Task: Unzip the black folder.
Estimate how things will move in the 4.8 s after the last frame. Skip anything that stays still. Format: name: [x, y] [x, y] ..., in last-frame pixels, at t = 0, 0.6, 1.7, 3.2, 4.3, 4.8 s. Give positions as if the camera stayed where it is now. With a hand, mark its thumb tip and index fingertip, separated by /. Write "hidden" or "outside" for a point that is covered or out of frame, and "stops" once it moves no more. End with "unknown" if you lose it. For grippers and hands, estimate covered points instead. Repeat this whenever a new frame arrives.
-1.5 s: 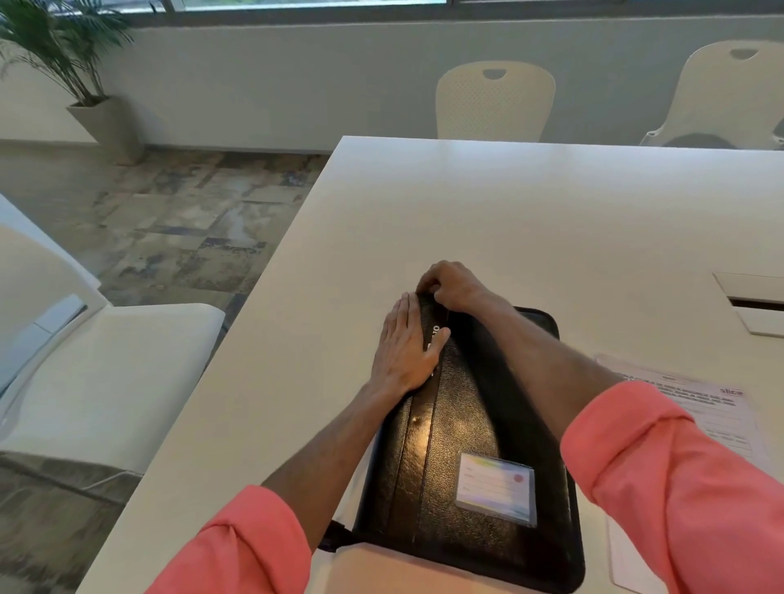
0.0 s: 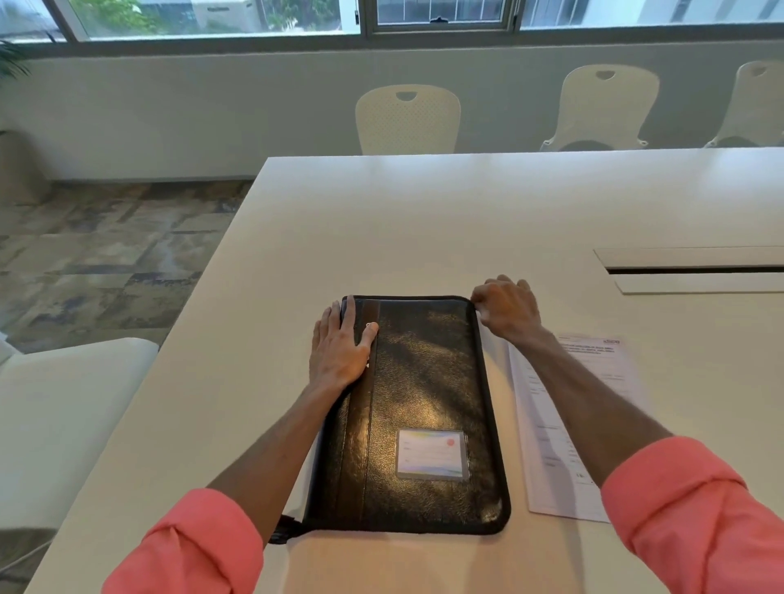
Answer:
left hand: [371, 324]/[346, 296] [370, 324]/[346, 297] [358, 401]/[357, 364] [354, 406]/[351, 368] [346, 400]/[347, 365] [346, 402]/[346, 365]
right hand: [480, 301]/[475, 304] [495, 357]/[490, 357] [496, 397]/[496, 388] [407, 556]/[406, 561] [320, 567]/[318, 568] [287, 579]/[290, 572]

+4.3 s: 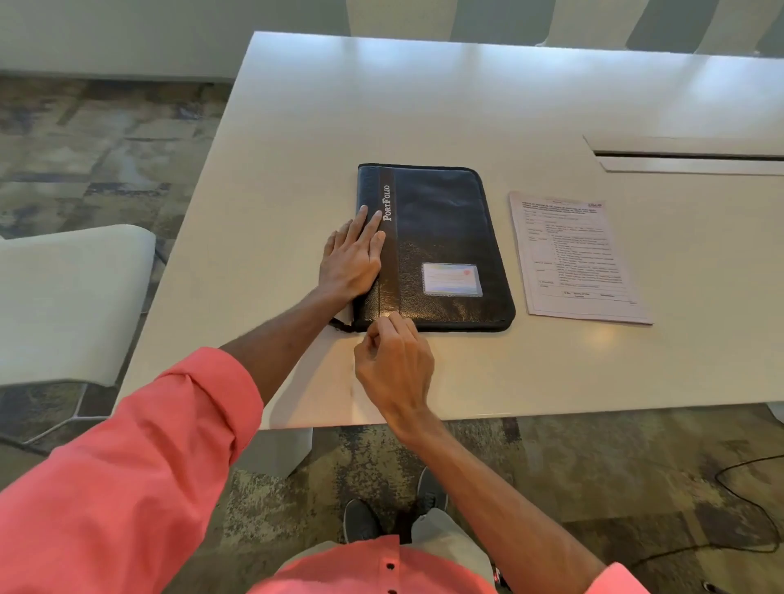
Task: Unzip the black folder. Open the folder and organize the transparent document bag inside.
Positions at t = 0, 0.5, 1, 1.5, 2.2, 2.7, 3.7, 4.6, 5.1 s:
black zip folder: [431, 249] [430, 249] [427, 249] [439, 250] [444, 236] [409, 233] [365, 254] [365, 253] [362, 249]
transparent plastic sleeve: hidden hidden hidden hidden [472, 280] [472, 280] [366, 222] [299, 230] [295, 225]
left hand: [380, 234]/[376, 211] [379, 238]/[375, 212] [378, 240]/[354, 213] [392, 235]/[367, 208] [449, 139]/[426, 124] [319, 114]/[311, 108] [261, 226]/[219, 223] [256, 246]/[218, 214] [279, 210]/[270, 188]
right hand: [373, 344]/[372, 344] [348, 352]/[349, 349] [431, 270]/[436, 269] [498, 264]/[512, 265] [467, 157]/[477, 157] [324, 132]/[305, 154] [337, 236]/[335, 218] [253, 301]/[240, 275] [264, 307]/[252, 276]

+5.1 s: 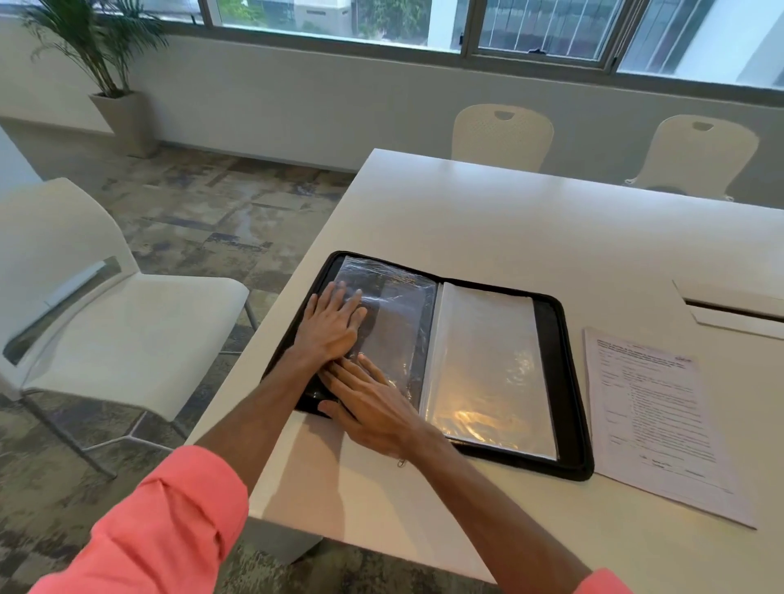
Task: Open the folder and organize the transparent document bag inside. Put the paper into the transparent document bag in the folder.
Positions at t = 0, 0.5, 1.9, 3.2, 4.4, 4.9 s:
printed paper: [662, 419] [662, 419] [645, 413] outside [575, 284] [515, 296]
transparent plastic sleeve: [374, 331] [360, 336] stops
left hand: [361, 306]/[358, 284] [449, 311]/[440, 286] [580, 388]/[587, 351] [728, 309]/[740, 295] [522, 291]/[535, 280] [472, 298]/[486, 287]
right hand: [326, 397]/[323, 363] [479, 353]/[486, 328] [698, 403]/[702, 411] outside [619, 289]/[603, 288] [555, 293]/[545, 295]

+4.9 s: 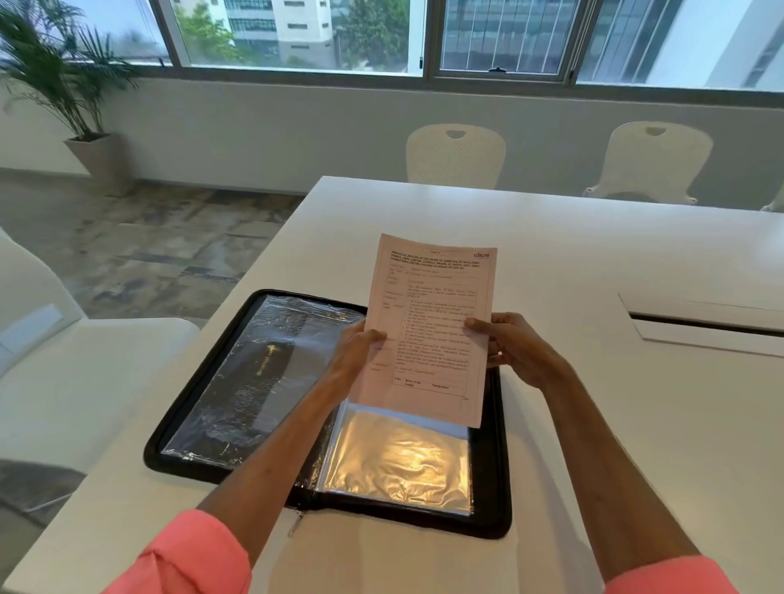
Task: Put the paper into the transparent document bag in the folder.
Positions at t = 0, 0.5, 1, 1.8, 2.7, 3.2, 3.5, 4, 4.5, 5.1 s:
printed paper: [426, 328] [450, 302] [529, 270] [521, 258] [468, 211] [446, 225] [439, 232] [440, 245] [443, 259] [442, 268]
left hand: [382, 333]/[394, 321] [375, 316]/[374, 299] [397, 343]/[407, 312] [412, 341]/[408, 330] [413, 322]/[412, 324] [416, 331]/[416, 327] [414, 330]/[414, 324] [417, 319]/[415, 314] [384, 307]/[379, 311] [369, 308]/[370, 306]
right hand: [467, 323]/[461, 325] [486, 305]/[481, 306] [541, 301]/[544, 296] [530, 284]/[534, 278] [482, 238]/[479, 238] [466, 249]/[463, 249] [461, 251]/[458, 251] [467, 256]/[462, 256] [470, 264]/[466, 263] [468, 269]/[467, 269]

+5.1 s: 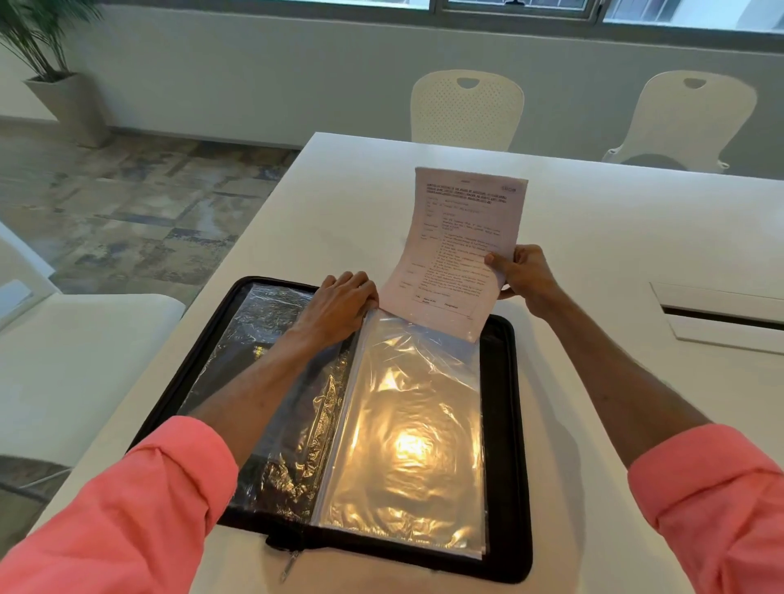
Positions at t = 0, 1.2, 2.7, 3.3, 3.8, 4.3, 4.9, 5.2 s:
printed paper: [456, 255] [436, 271] [436, 311] [424, 331] [419, 368] [414, 392] [410, 428] [411, 431]
left hand: [371, 300]/[372, 297] [467, 328]/[453, 321] [422, 315]/[421, 314] [417, 314]/[415, 309] stops
right hand: [488, 257]/[484, 256] [466, 265]/[464, 262] [471, 269]/[469, 265] [461, 269]/[461, 258] [457, 285]/[454, 283] [444, 301]/[439, 301] [436, 325]/[441, 328] [449, 327]/[456, 326]

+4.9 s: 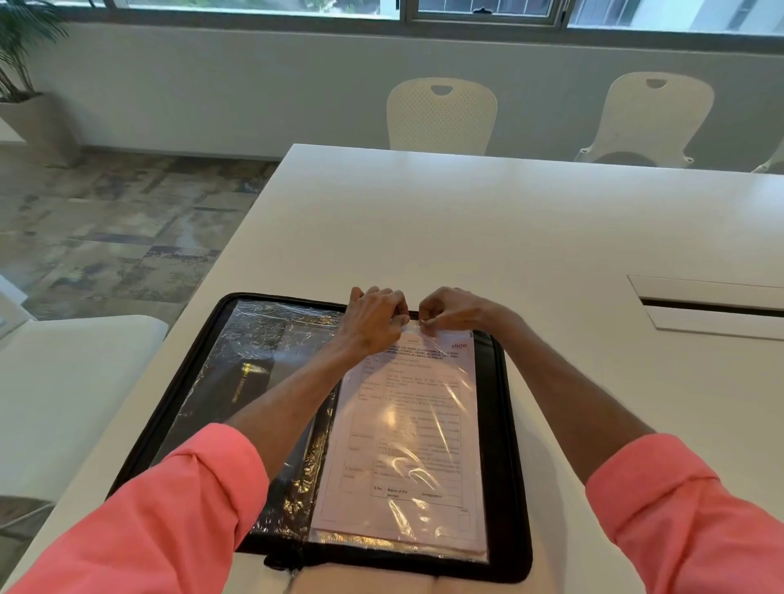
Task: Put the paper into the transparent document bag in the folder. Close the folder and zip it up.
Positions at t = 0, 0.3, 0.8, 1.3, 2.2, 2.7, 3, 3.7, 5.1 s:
black zip folder: [331, 426] [331, 426] [331, 426] [331, 426] [331, 426] [329, 433] [321, 432] [339, 466] [427, 419]
transparent plastic sleeve: [245, 399] [245, 399] [245, 399] [245, 399] [245, 399] [249, 408] [242, 404] [270, 411] hidden
left hand: [405, 314]/[401, 313] [404, 315]/[400, 314] [400, 312]/[398, 311] [385, 340]/[386, 316] [241, 439]/[239, 405] [164, 441]/[127, 397] [128, 418]/[123, 387] [204, 393]/[221, 359] [433, 464]/[419, 412]
right hand: [424, 330]/[429, 333] [437, 332]/[444, 330] [456, 325]/[457, 322] [463, 327]/[451, 322] [318, 413]/[308, 392] [233, 435]/[231, 406] [215, 437]/[218, 407] [221, 386]/[241, 394] [459, 471]/[472, 426]

